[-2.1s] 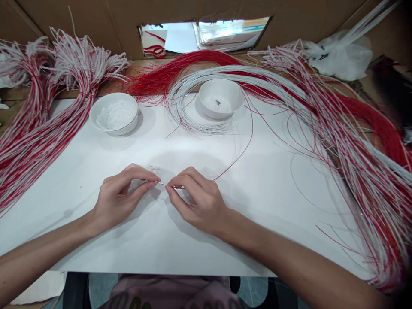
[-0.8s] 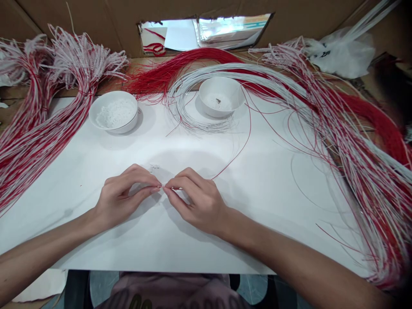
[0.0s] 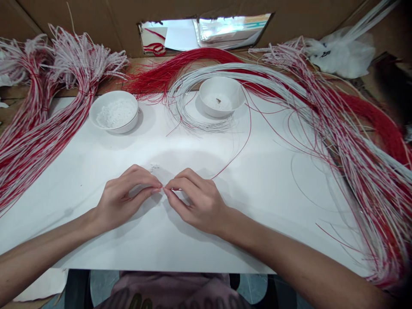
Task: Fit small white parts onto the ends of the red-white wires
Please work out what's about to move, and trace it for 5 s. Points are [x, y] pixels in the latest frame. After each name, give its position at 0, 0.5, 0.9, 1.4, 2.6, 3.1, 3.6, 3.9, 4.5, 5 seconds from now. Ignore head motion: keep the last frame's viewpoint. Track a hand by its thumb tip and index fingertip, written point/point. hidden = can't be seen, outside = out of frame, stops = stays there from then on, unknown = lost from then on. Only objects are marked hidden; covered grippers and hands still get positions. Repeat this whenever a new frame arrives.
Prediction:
single thin red wire: [243, 149] [243, 148] [243, 148] [242, 148] [256, 150] [257, 155] [259, 148] [254, 151] [251, 149] [248, 144]
right hand: [170, 189]/[169, 190] [170, 190]/[168, 191] [170, 191]/[168, 192] [168, 189]/[165, 187] [172, 182]/[168, 185] [173, 181]/[169, 186] [172, 182]/[169, 186] [173, 180]/[168, 184] [175, 180]/[169, 182] [176, 187]/[171, 191]

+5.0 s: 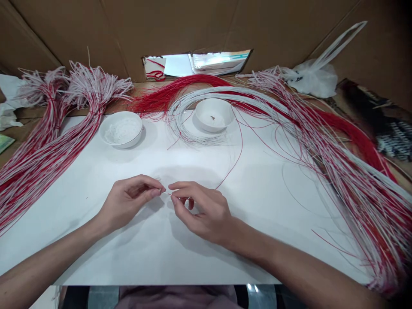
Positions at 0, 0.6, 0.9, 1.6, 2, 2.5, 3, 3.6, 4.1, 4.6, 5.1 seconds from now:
left hand: [161, 190]/[161, 189] [163, 196]/[163, 193] [162, 197]/[163, 195] [164, 199]/[163, 197] [164, 196]/[164, 195] [159, 196]/[163, 198] [157, 192]/[160, 190] [153, 183]/[157, 182] [155, 183]/[154, 181] [160, 193]/[158, 191] [160, 194]/[158, 191]
right hand: [178, 197]/[174, 201] [176, 201]/[173, 206] [176, 201]/[173, 207] [174, 201]/[170, 205] [173, 198]/[167, 198] [175, 198]/[168, 198] [173, 195]/[169, 197] [175, 191]/[173, 192] [175, 193]/[173, 195] [174, 198]/[173, 200] [173, 200]/[173, 202]

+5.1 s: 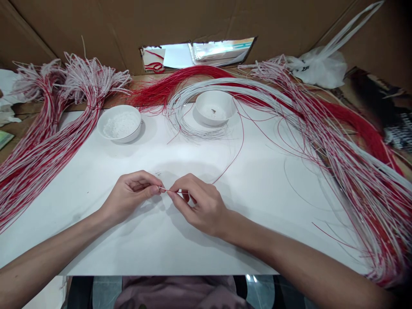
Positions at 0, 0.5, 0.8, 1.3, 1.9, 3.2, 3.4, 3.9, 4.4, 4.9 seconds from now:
left hand: [160, 188]/[158, 185] [159, 187]/[159, 186] [158, 187]/[158, 186] [160, 188]/[159, 186] [161, 188]/[162, 188] [162, 187]/[160, 188] [163, 189]/[162, 189] [162, 191]/[163, 189] stops

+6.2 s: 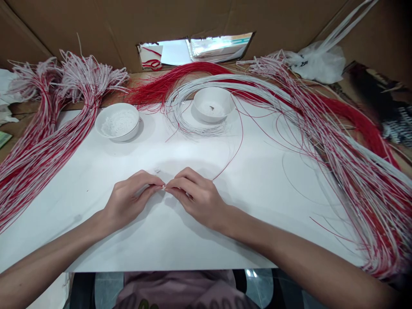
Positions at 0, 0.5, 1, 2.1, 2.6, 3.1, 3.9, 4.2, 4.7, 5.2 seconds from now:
single thin red wire: [238, 149] [238, 149] [233, 138] [236, 147] [240, 146] [237, 146] [236, 146] [235, 146] [235, 146] [235, 138]
left hand: [157, 188]/[164, 186] [156, 189]/[167, 189] [155, 185]/[161, 184] [152, 170]/[157, 169] [154, 173]/[155, 170] [160, 182]/[159, 179] [161, 185]/[162, 182] [161, 185]/[162, 184] [161, 186]/[164, 186] [155, 181]/[158, 180]
right hand: [171, 188]/[166, 189] [170, 188]/[167, 188] [189, 178]/[179, 176] [173, 184]/[166, 185] [175, 181]/[170, 181] [173, 184]/[170, 183] [172, 186]/[168, 187] [171, 187]/[167, 187] [170, 187]/[166, 186] [185, 181]/[175, 179]

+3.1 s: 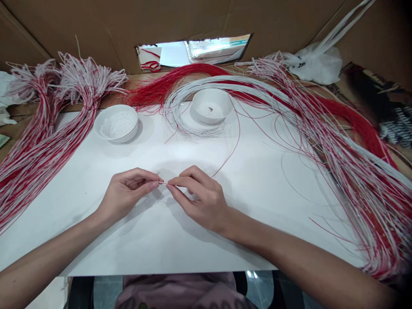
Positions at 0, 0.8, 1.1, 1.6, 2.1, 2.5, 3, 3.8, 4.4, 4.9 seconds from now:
single thin red wire: [236, 147] [235, 147] [234, 147] [234, 147] [234, 139] [238, 146] [240, 146] [236, 146] stops
left hand: [159, 183]/[158, 180] [160, 186]/[160, 184] [160, 187]/[161, 186] [160, 188]/[163, 188] [154, 183]/[157, 182] [154, 183]/[157, 176] [153, 178]/[156, 174] [157, 182]/[158, 177] [157, 183]/[157, 179] [156, 185]/[157, 181]
right hand: [172, 185]/[169, 185] [171, 187]/[167, 188] [170, 189]/[166, 188] [169, 189]/[165, 187] [184, 182]/[174, 181] [173, 182]/[169, 185] [174, 180]/[170, 183] [173, 183]/[169, 185] stops

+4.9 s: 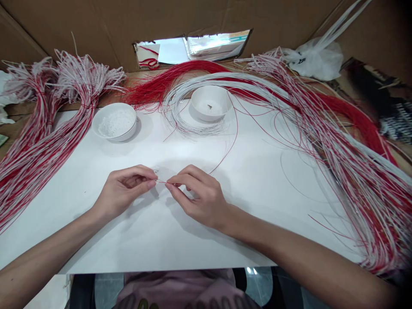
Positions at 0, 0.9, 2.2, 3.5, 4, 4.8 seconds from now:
left hand: [155, 183]/[156, 179] [156, 183]/[154, 180] [159, 187]/[160, 183] [158, 186]/[168, 170] [152, 177]/[159, 167] [157, 180]/[157, 178]

